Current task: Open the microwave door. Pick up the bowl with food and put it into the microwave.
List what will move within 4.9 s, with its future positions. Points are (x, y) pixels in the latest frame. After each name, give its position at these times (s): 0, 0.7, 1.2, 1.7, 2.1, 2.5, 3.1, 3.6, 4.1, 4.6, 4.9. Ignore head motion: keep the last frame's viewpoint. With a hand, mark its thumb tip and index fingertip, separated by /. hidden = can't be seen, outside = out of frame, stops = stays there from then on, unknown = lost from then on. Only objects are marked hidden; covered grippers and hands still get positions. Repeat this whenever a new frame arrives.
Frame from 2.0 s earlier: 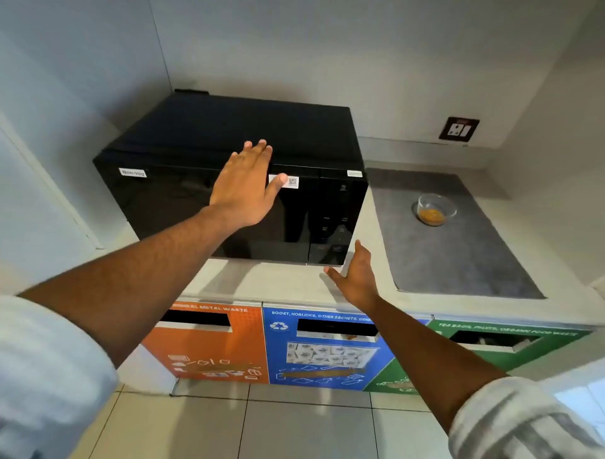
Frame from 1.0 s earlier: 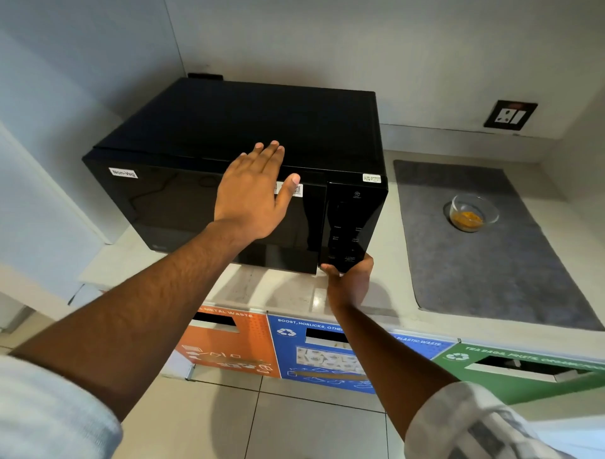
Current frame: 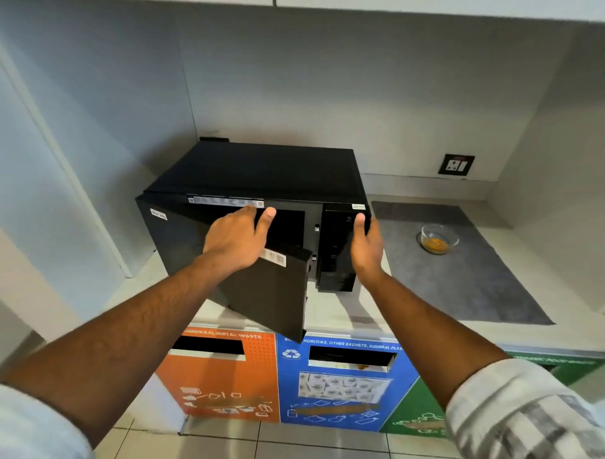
black microwave door: (225, 268) (161, 327) (88, 339) (68, 321) stops
left hand: (272, 209)/(256, 215) (196, 238)/(160, 209) (181, 248)/(131, 214) (170, 257)/(125, 215) (216, 261)/(188, 220) (318, 277)/(292, 234) (433, 290)/(406, 259) (435, 264)/(425, 254) (420, 232)/(416, 229) (429, 229)/(428, 227) (425, 233)/(429, 232)
right hand: (360, 216)/(364, 213) (330, 211)/(343, 197) (325, 225)/(342, 199) (318, 225)/(341, 197) (324, 241)/(347, 211) (396, 272)/(418, 244) (476, 286)/(492, 272) (472, 264)/(472, 260) (459, 233)/(451, 235) (451, 228)/(440, 226) (451, 236)/(441, 232)

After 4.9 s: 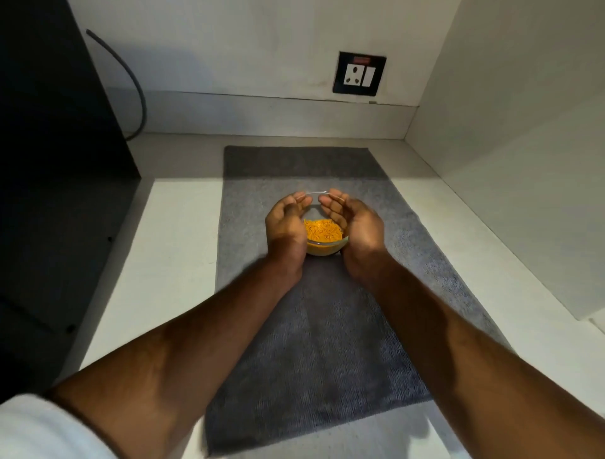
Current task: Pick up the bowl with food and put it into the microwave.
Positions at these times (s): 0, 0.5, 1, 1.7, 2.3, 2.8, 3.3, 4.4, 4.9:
glass bowl with orange food: (322, 225) (325, 323) outside hidden hidden outside outside outside outside
left hand: (294, 204)/(305, 199) (264, 280)/(298, 267) unknown
right hand: (346, 203)/(330, 197) (363, 271)/(335, 254) outside/(235, 410) unknown

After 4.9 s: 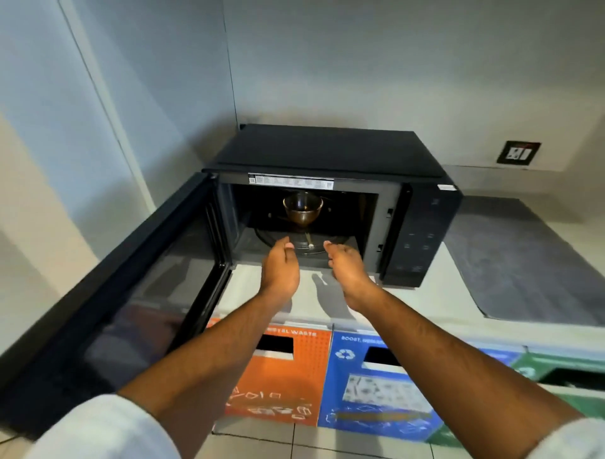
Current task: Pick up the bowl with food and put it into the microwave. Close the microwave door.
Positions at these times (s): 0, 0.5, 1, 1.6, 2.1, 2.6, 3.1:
black microwave door: (137, 303) (137, 303) (147, 305) (243, 308) (297, 247) (294, 235) (291, 234)
left hand: (288, 245)/(289, 240) (202, 267)/(196, 232) (148, 327)/(97, 279) (316, 281)/(269, 253) (413, 218)/(386, 190) (400, 203)/(392, 175) (395, 200)/(389, 170)
right hand: (325, 244)/(320, 254) (372, 241)/(381, 227) (436, 234)/(450, 186) (433, 233)/(450, 188) (444, 212)/(447, 188) (410, 205)/(441, 187) (409, 198)/(440, 185)

